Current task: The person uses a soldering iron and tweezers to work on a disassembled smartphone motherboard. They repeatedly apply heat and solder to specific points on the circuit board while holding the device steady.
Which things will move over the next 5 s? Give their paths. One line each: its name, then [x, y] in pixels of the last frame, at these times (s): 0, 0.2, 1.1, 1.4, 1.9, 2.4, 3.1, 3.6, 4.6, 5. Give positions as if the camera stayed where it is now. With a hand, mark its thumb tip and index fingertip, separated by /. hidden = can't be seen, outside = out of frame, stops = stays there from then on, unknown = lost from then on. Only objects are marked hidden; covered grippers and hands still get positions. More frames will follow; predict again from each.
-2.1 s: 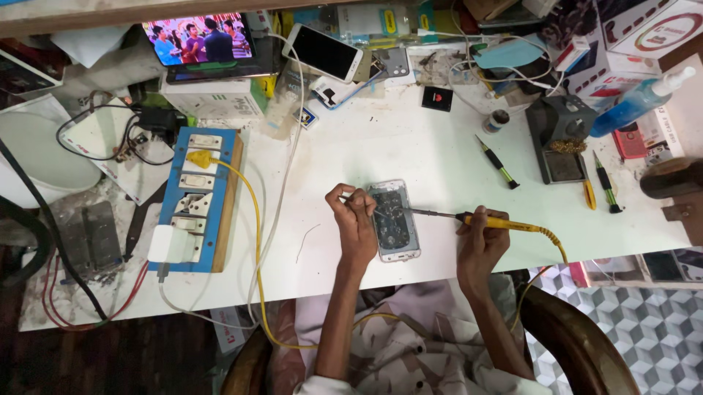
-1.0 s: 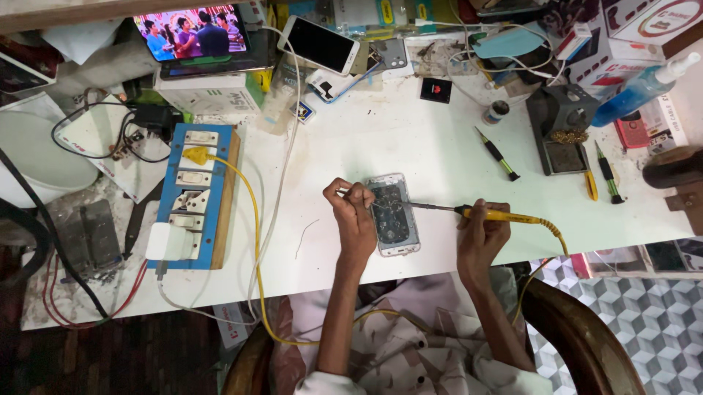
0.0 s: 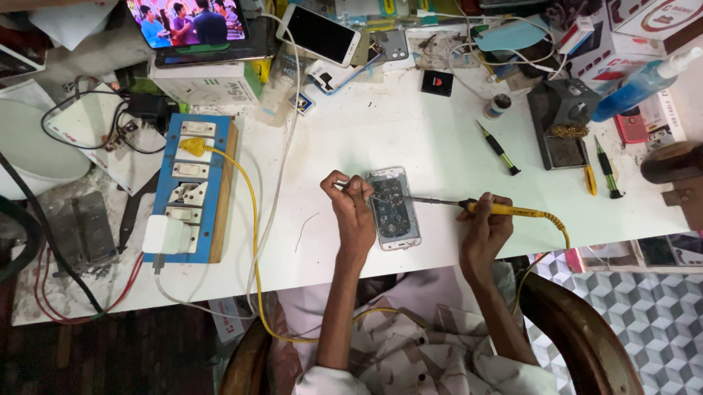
yellow soldering iron: [487, 207] [493, 201] [512, 241] [491, 228] [453, 206] [434, 225] [400, 228] [381, 218] [355, 201] [358, 194]
metal tweezers: [355, 191] [368, 187] [371, 223] [359, 210] [331, 188] [312, 208] [291, 214] [271, 202] [263, 186] [264, 183]
left hand: [353, 180]/[350, 180] [368, 177]/[361, 176] [370, 209]/[365, 211] [358, 197]/[353, 199] [327, 177]/[323, 178] [309, 197]/[304, 198] [286, 204]/[282, 204] [266, 192]/[260, 194] [258, 179]/[256, 179] [260, 175]/[257, 178]
right hand: [489, 196]/[480, 202] [493, 189]/[484, 196] [517, 227]/[507, 234] [493, 215]/[484, 220] [455, 194]/[448, 200] [435, 215]/[429, 218] [398, 217]/[393, 223] [380, 207]/[375, 211] [352, 192]/[351, 195] [355, 186]/[352, 191]

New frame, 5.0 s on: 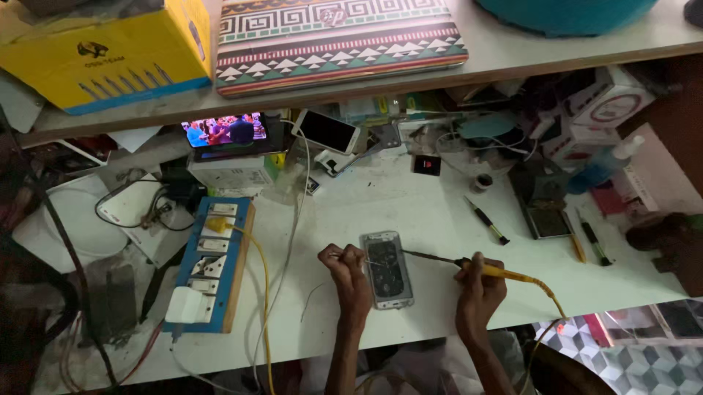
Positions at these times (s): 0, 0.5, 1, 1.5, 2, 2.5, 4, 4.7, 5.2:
yellow soldering iron: [481, 269] [486, 279] [504, 273] [514, 249] [514, 243] [518, 244] [500, 232] [493, 231] [489, 238]
metal tweezers: [354, 259] [358, 268] [378, 262] [394, 240] [394, 237] [396, 235] [398, 211] [392, 206] [390, 211]
left hand: [348, 249]/[344, 253] [353, 256]/[349, 260] [372, 251]/[366, 255] [388, 229]/[384, 235] [390, 226]/[385, 230] [389, 224]/[385, 228] [390, 198]/[385, 204] [386, 195]/[380, 201] [384, 199]/[379, 204]
right hand: [478, 258]/[469, 266] [485, 267]/[477, 274] [501, 258]/[495, 271] [512, 236]/[504, 249] [512, 231]/[505, 244] [518, 231]/[510, 241] [490, 221]/[495, 229] [483, 216]/[487, 226] [479, 226]/[484, 230]

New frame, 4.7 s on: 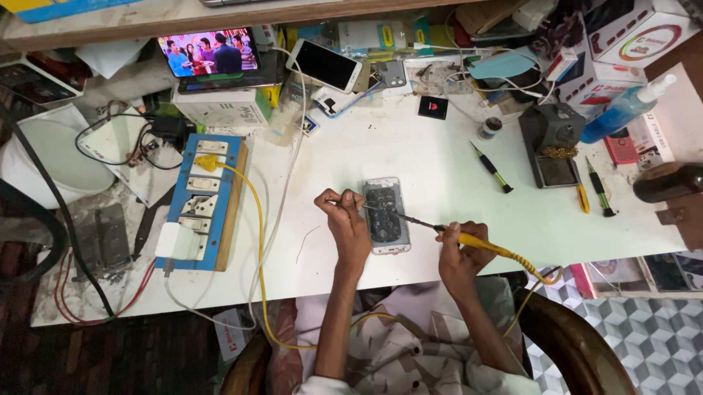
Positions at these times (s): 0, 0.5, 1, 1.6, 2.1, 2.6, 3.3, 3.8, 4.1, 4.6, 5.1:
yellow soldering iron: [461, 237] [456, 246] [468, 240] [477, 235] [484, 231] [480, 230] [485, 238] [483, 239] [487, 242] [498, 251] [501, 250]
metal tweezers: [354, 205] [352, 209] [352, 208] [355, 216] [358, 214] [359, 208] [358, 213] [358, 221] [360, 223] [358, 234] [363, 231]
left hand: [347, 192]/[341, 197] [344, 197]/[340, 201] [345, 196]/[341, 201] [349, 206]/[344, 211] [350, 204]/[345, 209] [352, 198]/[346, 203] [352, 203]/[347, 207] [353, 209]/[346, 215] [357, 213]/[350, 220] [352, 225]/[345, 230] [360, 223]/[352, 228]
right hand: [452, 221]/[457, 230] [446, 232]/[453, 236] [462, 224]/[466, 234] [475, 220]/[468, 232] [484, 216]/[475, 224] [479, 215]/[474, 225] [485, 223]/[480, 229] [480, 225]/[474, 232] [484, 228]/[479, 237] [501, 236]/[489, 243] [505, 234]/[495, 246]

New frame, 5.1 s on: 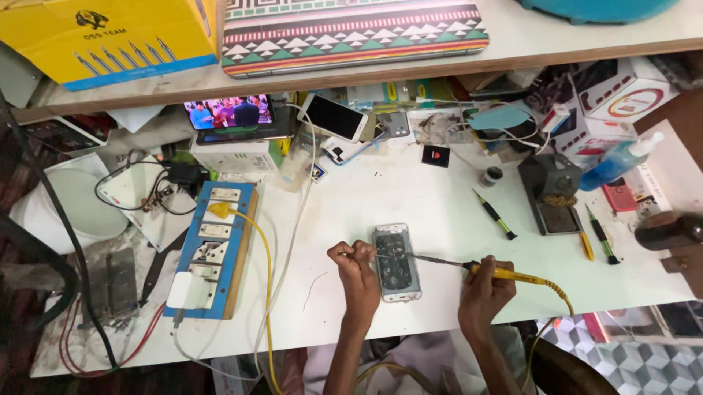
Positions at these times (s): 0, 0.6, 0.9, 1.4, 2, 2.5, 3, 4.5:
yellow soldering iron: [489, 271] [485, 269] [485, 269] [487, 267] [482, 265] [480, 266] [473, 295] [482, 274]
right hand: [491, 256]/[483, 268] [486, 255]/[477, 266] [487, 256]/[479, 269] [488, 255]/[479, 263] [482, 252]/[471, 263] [478, 258]/[473, 263] [467, 282]/[467, 298] [482, 261]/[476, 276]

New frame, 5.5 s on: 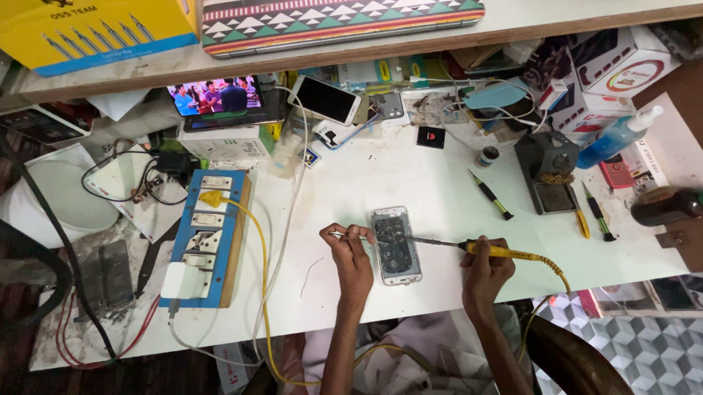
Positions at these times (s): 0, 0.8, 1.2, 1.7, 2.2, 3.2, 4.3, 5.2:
yellow soldering iron: [484, 249] [489, 249] [488, 248] [489, 250] [499, 250] [528, 284] [524, 287] [523, 291]
smartphone with lit colourful screen: [214, 95] [214, 95] [214, 95] [214, 95] [214, 95] [250, 127] [245, 128] [235, 130]
left hand: [353, 227]/[349, 232] [356, 228]/[352, 233] [355, 228]/[351, 233] [354, 227]/[348, 224] [281, 64]/[286, 58] [292, 102]/[303, 116] [289, 101]/[302, 112] [293, 128]/[274, 142]
right hand: [484, 237]/[477, 249] [486, 237]/[480, 248] [486, 239]/[480, 247] [488, 239]/[481, 249] [494, 238]/[487, 250] [525, 269]/[516, 281] [523, 273]/[514, 284] [523, 277]/[514, 288]

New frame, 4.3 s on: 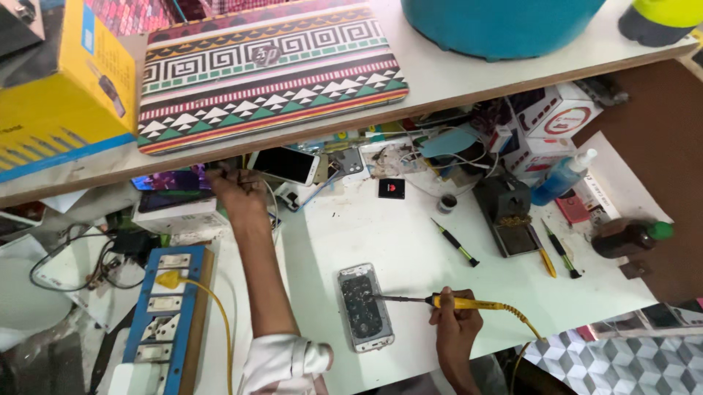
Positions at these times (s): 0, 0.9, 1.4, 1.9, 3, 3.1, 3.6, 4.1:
metal tweezers: hidden hidden hidden [208, 293] hidden hidden hidden [416, 338]
smartphone with lit colourful screen: [174, 180] [167, 181] [188, 191] [190, 228] hidden hidden hidden hidden
green phone stand: [185, 194] [185, 194] [205, 226] [227, 260] [240, 269] stops
left hand: [209, 151]/[222, 160] [218, 175]/[201, 190] [205, 206]/[194, 201] [189, 263]/[180, 252] [440, 332]/[448, 323] [451, 330]/[461, 321] [451, 322]/[460, 314] [423, 328]/[417, 309]

